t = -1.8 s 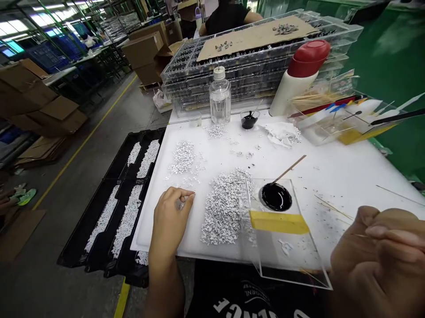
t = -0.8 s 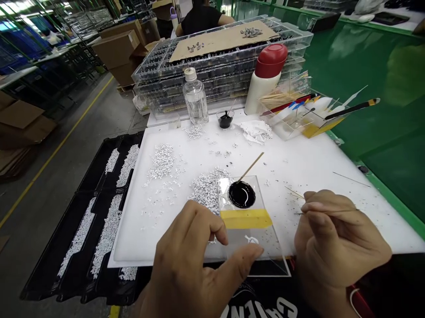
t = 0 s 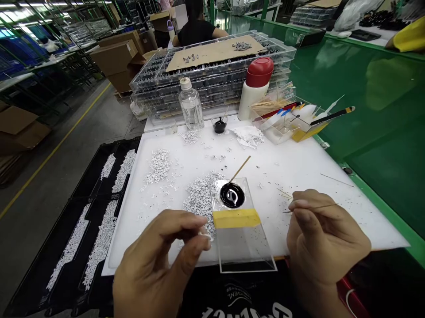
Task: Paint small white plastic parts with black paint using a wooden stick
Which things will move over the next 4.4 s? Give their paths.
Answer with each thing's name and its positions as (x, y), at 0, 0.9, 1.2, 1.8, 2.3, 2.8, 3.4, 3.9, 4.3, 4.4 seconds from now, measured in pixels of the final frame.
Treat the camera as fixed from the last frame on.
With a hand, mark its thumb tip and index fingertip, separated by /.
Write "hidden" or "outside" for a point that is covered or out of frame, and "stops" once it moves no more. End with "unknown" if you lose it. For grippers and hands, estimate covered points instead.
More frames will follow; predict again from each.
thin wooden painting stick: (312, 208) (311, 223) (302, 222) (285, 210) (262, 198) (261, 199) (263, 200) (260, 198) (268, 207) (266, 208)
small white plastic part: (207, 237) (192, 251) (206, 226) (227, 219) (228, 216) stops
left hand: (203, 225)/(203, 220) (194, 247)/(180, 253) (200, 214)/(201, 220) (216, 217)/(217, 220) (216, 215)/(218, 217) (216, 214)/(220, 216) (217, 213)/(218, 217) stops
right hand: (293, 206)/(299, 210) (281, 218)/(288, 215) (274, 216)/(281, 213) (257, 202)/(262, 199) (241, 197)/(243, 192) (245, 198)/(242, 191) (248, 204)/(244, 193) (242, 199)/(240, 191) (245, 207)/(247, 201) (242, 209)/(247, 203)

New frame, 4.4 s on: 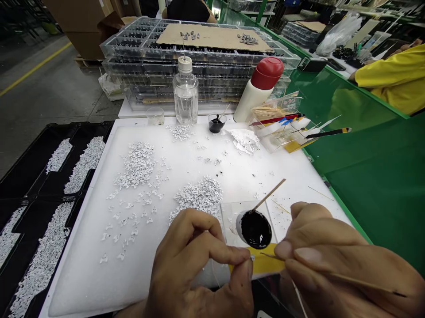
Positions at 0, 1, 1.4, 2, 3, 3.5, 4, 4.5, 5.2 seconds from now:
thin wooden painting stick: (331, 275) (316, 280) (315, 278) (313, 274) (313, 252) (305, 247) (315, 281) (312, 281) (308, 276)
right hand: (279, 259)/(296, 258) (270, 255)/(286, 267) (267, 258)/(281, 262) (267, 264)/(284, 265) (268, 236)/(284, 239) (267, 235)/(285, 240) (266, 263)/(285, 266) (266, 260)/(284, 266) (262, 259)/(281, 263)

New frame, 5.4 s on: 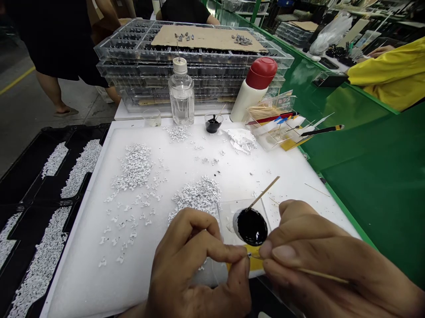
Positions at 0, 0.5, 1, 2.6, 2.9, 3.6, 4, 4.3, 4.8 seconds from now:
thin wooden painting stick: (300, 269) (301, 270) (304, 244) hidden hidden (305, 273) (303, 272) (302, 277) (313, 272)
right hand: (259, 258)/(272, 256) (260, 264)/(277, 263) (266, 235)/(283, 237) unknown

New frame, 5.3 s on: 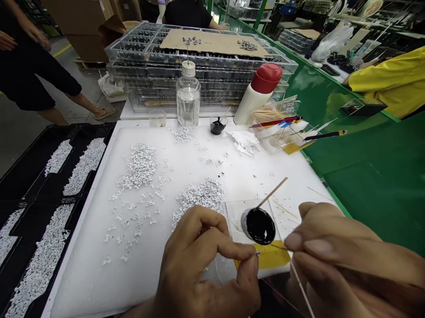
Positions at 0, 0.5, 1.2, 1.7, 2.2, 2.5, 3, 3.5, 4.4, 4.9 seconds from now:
thin wooden painting stick: (335, 265) (303, 239) (328, 271) (320, 261) (323, 264) (324, 264) (325, 279) (317, 275) (312, 269) (321, 274)
right hand: (281, 249)/(308, 251) (271, 234)/(284, 236) (275, 261)/(293, 256) (275, 252)/(289, 250) (275, 256)/(293, 252) (274, 257)/(289, 251) (272, 255)/(301, 261) (281, 270)/(296, 267) (269, 298)/(289, 260) (270, 263)/(289, 260)

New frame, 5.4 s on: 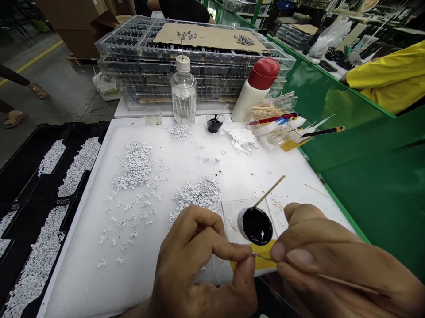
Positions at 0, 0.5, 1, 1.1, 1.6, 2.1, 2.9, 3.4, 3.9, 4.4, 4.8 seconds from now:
thin wooden painting stick: (320, 276) (313, 248) (302, 241) (302, 241) (331, 281) (316, 274) (317, 277) (321, 280) (318, 279) (315, 277) (315, 281)
right hand: (266, 266)/(286, 258) (272, 242)/(288, 240) (269, 231)/(284, 236) (268, 231)/(282, 234) (268, 293)/(288, 257) (272, 268)/(288, 262) (274, 264)/(288, 262) (273, 266)/(296, 269) (268, 258)/(294, 264) (268, 283)/(290, 264) (266, 281)/(287, 264)

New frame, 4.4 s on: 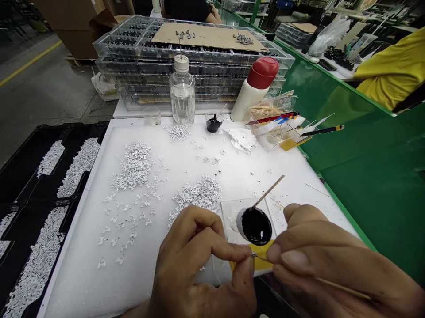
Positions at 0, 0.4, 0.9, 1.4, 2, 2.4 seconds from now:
thin wooden painting stick: (313, 277) (314, 282) (328, 283) (319, 280) (320, 282) (321, 282)
right hand: (267, 284)/(289, 265) (265, 281)/(285, 265) (274, 269)/(296, 267) (286, 270)/(296, 268) (265, 301)/(285, 270) (272, 280)/(293, 276)

